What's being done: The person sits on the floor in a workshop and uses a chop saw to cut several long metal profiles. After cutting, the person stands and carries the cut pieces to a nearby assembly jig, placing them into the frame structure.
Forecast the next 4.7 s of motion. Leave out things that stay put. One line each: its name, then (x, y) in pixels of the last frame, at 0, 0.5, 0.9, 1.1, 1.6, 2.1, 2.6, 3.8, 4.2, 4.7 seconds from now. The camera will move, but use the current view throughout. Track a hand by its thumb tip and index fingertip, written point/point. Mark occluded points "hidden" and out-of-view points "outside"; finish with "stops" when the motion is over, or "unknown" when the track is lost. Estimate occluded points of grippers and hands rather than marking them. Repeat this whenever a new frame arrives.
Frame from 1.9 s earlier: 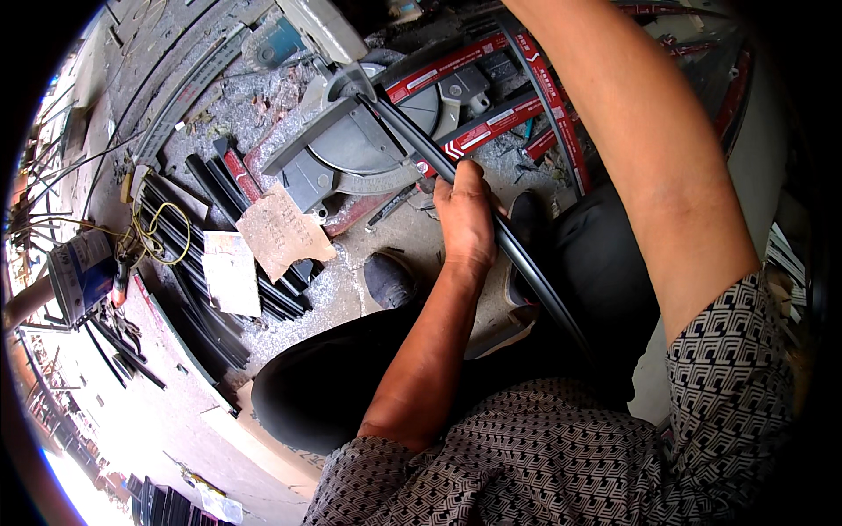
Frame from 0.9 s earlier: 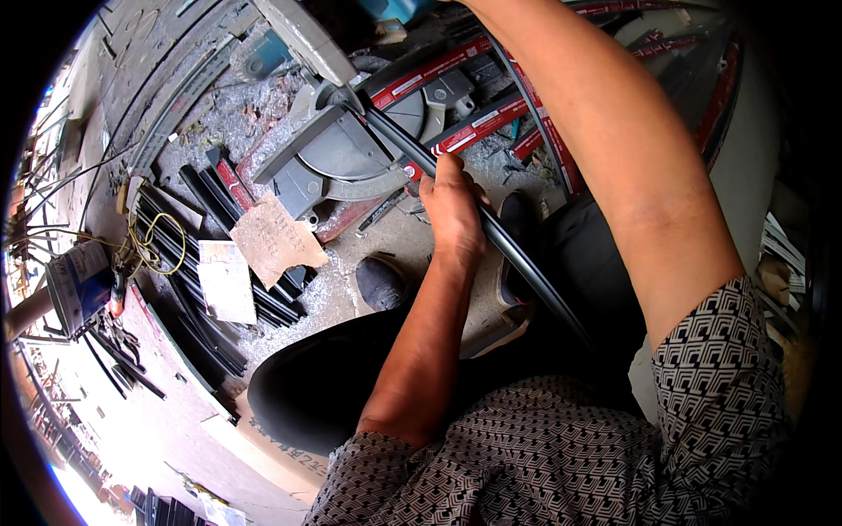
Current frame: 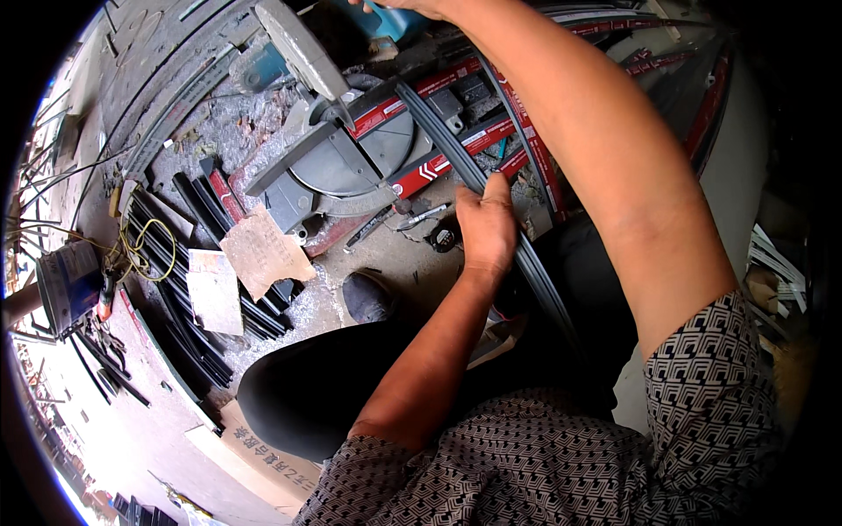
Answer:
plain grey metal profile: (510, 231) (520, 202) (516, 209) (511, 226) (516, 252) (512, 210) (611, 170) hidden hidden outside
grey metal profile with red tape: (534, 145) (534, 145) (534, 145) (534, 145) (534, 145) (541, 127) hidden hidden hidden hidden
left hand: (498, 170)/(497, 188) (547, 179)/(511, 202) (542, 196)/(505, 208) (526, 206)/(496, 211) (519, 212)/(499, 209) (528, 192)/(509, 188) (676, 141)/(641, 139) unknown
right hand: outside outside outside (485, 14)/(483, 10) (572, 218)/(571, 215) (572, 221)/(570, 219) (647, 257)/(639, 250) unknown

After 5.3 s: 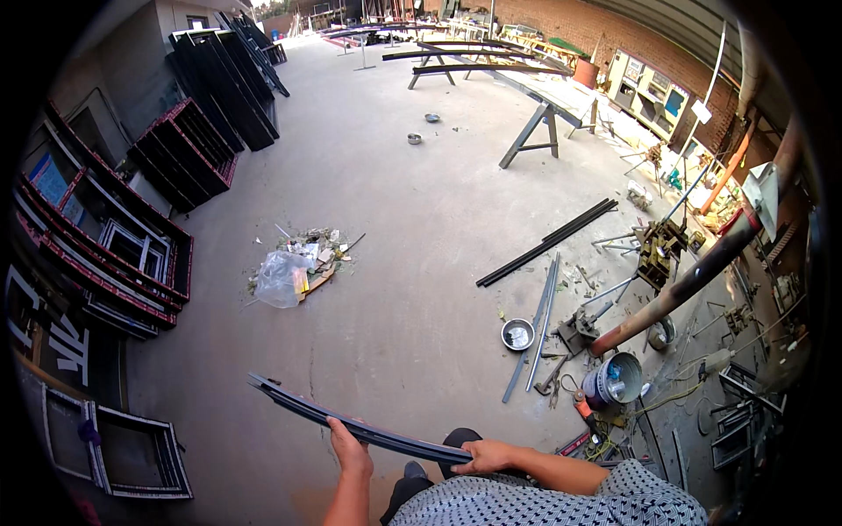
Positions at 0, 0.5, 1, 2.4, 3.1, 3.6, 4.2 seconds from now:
plain grey metal profile: (384, 441) (369, 293) (364, 197) (319, 95) (315, 74) (313, 72) (310, 66)
grey metal profile with red tape: (401, 439) (385, 243) (368, 162) (320, 76) (316, 65) (313, 61) (312, 52)
left hand: (328, 418)/(347, 418) (318, 271)/(335, 276) (332, 183)/(345, 188) (306, 86)/(313, 90) (304, 65)/(307, 70) stops
right hand: (454, 471)/(462, 465) (423, 317)/(430, 318) (402, 210)/(412, 216) (341, 101)/(346, 104) (333, 80)/(337, 81) (326, 76)/(328, 79) (318, 66)/(321, 69)

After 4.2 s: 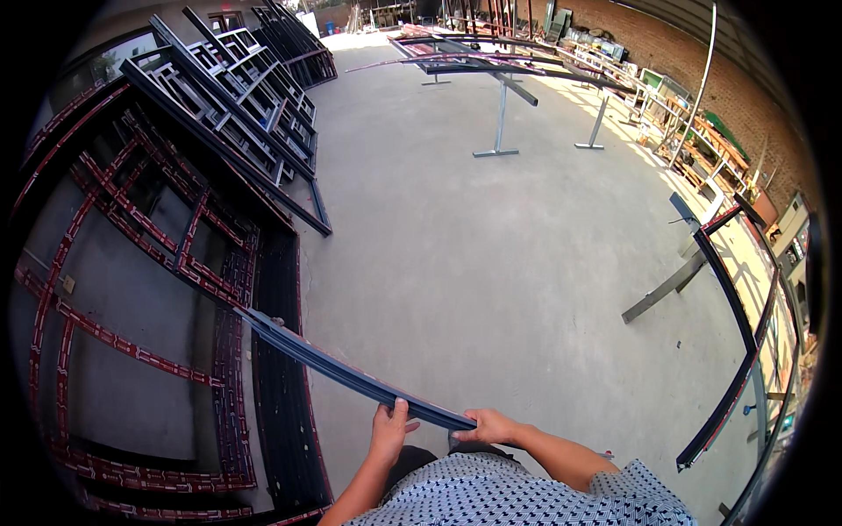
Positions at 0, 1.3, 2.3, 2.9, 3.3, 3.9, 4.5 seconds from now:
plain grey metal profile: (408, 409) (358, 157) (338, 99) (343, 72) (341, 63) (355, 57) (371, 53)
grey metal profile with red tape: (428, 408) (366, 155) (344, 98) (348, 70) (345, 62) (360, 56) (375, 52)
left hand: (400, 399)/(404, 400) (342, 142)/(347, 151) (315, 94)/(320, 97) (309, 73)/(315, 74) (314, 65)/(319, 66) (328, 57)/(332, 59) (359, 49)/(363, 52)
right hand: (454, 438)/(463, 432) (383, 169)/(391, 175) (351, 102)/(359, 105) (348, 70)/(354, 69) (344, 61)/(351, 60) (356, 54)/(362, 54) (370, 51)/(375, 52)

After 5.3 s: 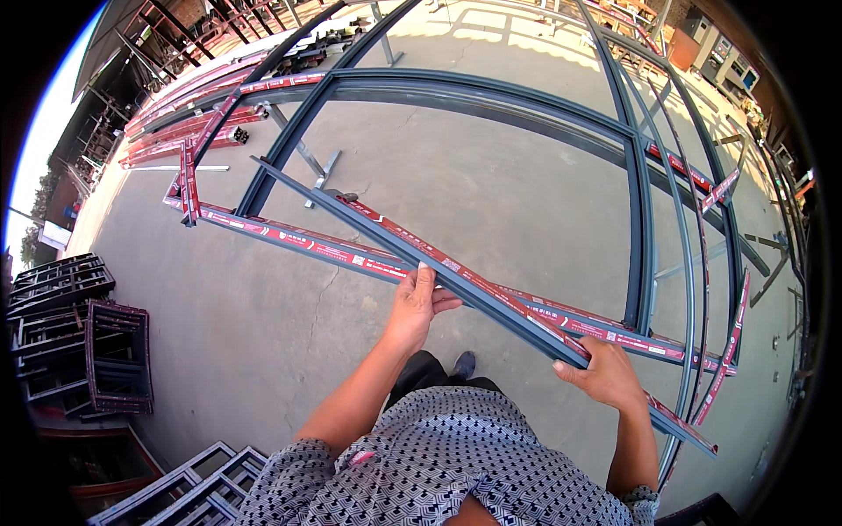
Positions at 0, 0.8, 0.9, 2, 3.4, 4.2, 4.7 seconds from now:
plain grey metal profile: (471, 296) (481, 159) (480, 154) (490, 97) (506, 83) (500, 84) (499, 84)
grey metal profile with red tape: (513, 302) (550, 198) (548, 190) (601, 171) (598, 228) (653, 258) (661, 254)
left hand: (421, 263)/(445, 272) (462, 131)/(474, 156) (462, 127)/(474, 152) (449, 70)/(456, 83) (453, 58)/(454, 68) stops
right hand: (554, 370)/(580, 359) (572, 222)/(594, 240) (575, 215)/(596, 234) (612, 196)/(624, 194) (603, 254)/(613, 260) (638, 284)/(654, 288) (646, 276)/(667, 272)

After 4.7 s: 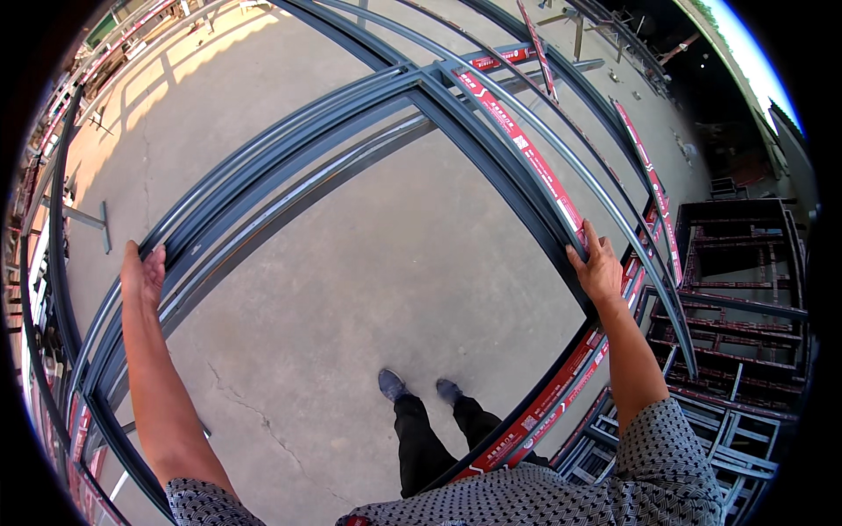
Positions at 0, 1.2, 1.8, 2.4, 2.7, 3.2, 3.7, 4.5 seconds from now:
plain grey metal profile: (204, 187) (192, 196) (190, 199) (201, 196) (204, 201) (212, 194) (212, 194) (194, 211)
grey metal profile with red tape: (559, 197) (542, 166) stops
left hand: (132, 238)/(151, 248) (132, 237)/(152, 246) (133, 240)/(155, 253) (141, 246)/(154, 262) (138, 242)/(142, 258) (170, 228)/(162, 243) (168, 229)/(159, 246) (177, 219)/(169, 241)
right hand: (572, 248)/(587, 221) (222, 161)/(238, 143) (215, 172)/(246, 161) (222, 169)/(256, 162) (228, 167)/(259, 167) (231, 165)/(261, 168) (227, 168)/(259, 169) (236, 158)/(265, 152)

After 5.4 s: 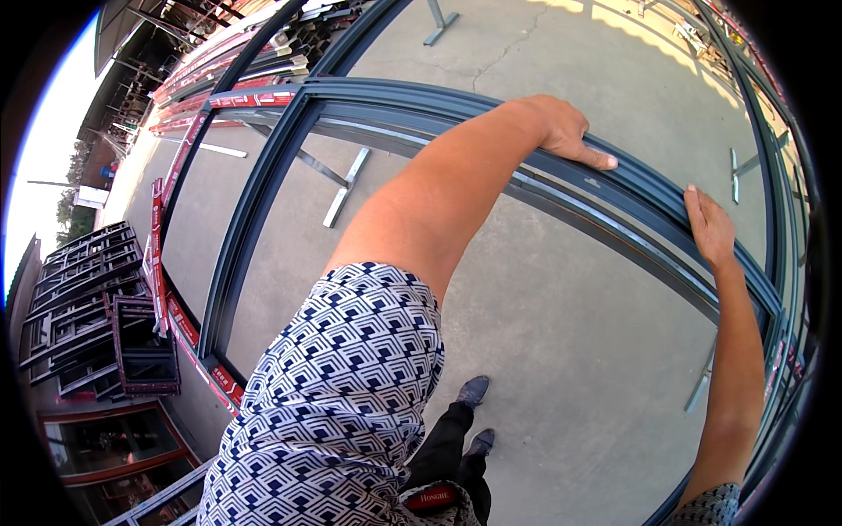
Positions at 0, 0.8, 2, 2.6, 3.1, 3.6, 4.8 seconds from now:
plain grey metal profile: (605, 149) (629, 165) (685, 202) (702, 212) (702, 212) (703, 209) (710, 217)
left hand: (616, 170)/(575, 137) (606, 155)/(566, 130) (664, 209)/(653, 173) (667, 207)/(652, 175) (677, 191)/(643, 170) (682, 178)/(644, 174) (700, 229)/(685, 196)
right hand: (691, 188)/(694, 205) (689, 185)/(683, 205) (680, 185)/(672, 210) (741, 233)/(729, 247) (737, 231)/(729, 243) (738, 230)/(731, 246) (743, 234)/(730, 255)

